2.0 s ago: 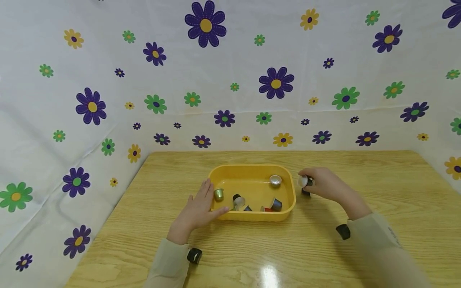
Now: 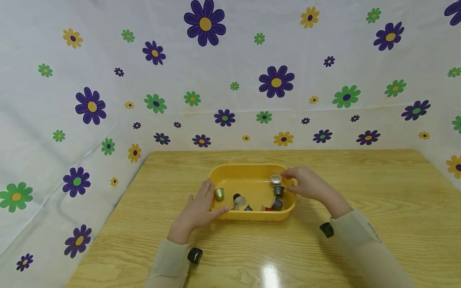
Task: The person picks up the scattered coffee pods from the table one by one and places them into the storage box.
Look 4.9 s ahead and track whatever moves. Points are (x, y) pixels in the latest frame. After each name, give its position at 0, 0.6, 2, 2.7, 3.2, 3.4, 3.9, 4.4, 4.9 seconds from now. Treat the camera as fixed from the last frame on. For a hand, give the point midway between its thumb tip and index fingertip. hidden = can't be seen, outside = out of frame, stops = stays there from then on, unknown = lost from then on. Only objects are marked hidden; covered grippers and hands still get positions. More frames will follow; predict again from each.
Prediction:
purple coffee pod: (306, 191) (306, 191) (306, 191) (307, 189) (306, 192) (305, 195) (301, 199) stops
right hand: (273, 180) (280, 179) (293, 179) (293, 184) (293, 189) (292, 192) (289, 195) stops

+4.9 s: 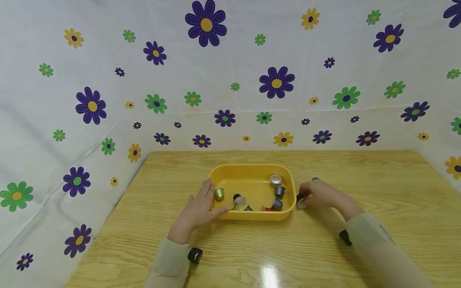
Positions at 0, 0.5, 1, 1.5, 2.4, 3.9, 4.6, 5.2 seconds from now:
purple coffee pod: (301, 201) (306, 193) (304, 182) (299, 178) (276, 178) (264, 199) stops
right hand: (289, 197) (295, 190) (292, 181) (288, 177) (266, 178) (259, 178) (261, 178) (269, 176)

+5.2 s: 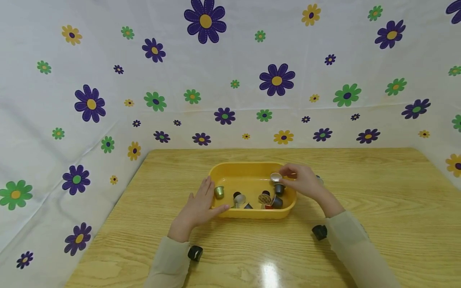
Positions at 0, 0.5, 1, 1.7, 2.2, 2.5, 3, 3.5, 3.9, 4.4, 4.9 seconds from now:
right hand: (269, 174) (281, 174) (291, 174) (296, 174) (299, 173) (299, 174) (300, 175) (301, 178) (300, 182) (302, 181) (301, 174)

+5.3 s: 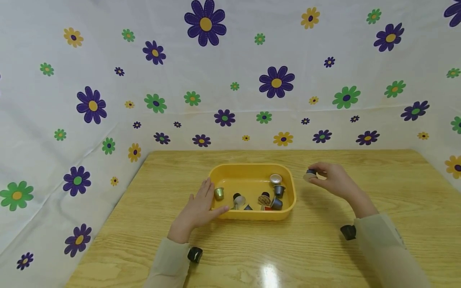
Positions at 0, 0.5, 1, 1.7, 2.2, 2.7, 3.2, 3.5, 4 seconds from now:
blue-gray coffee pod: (310, 175) (303, 175) (293, 175) (270, 179) (258, 180) (252, 179) (256, 193) stops
right hand: (296, 172) (289, 173) (280, 173) (258, 177) (247, 178) (242, 178) (241, 177) (242, 177) (248, 176)

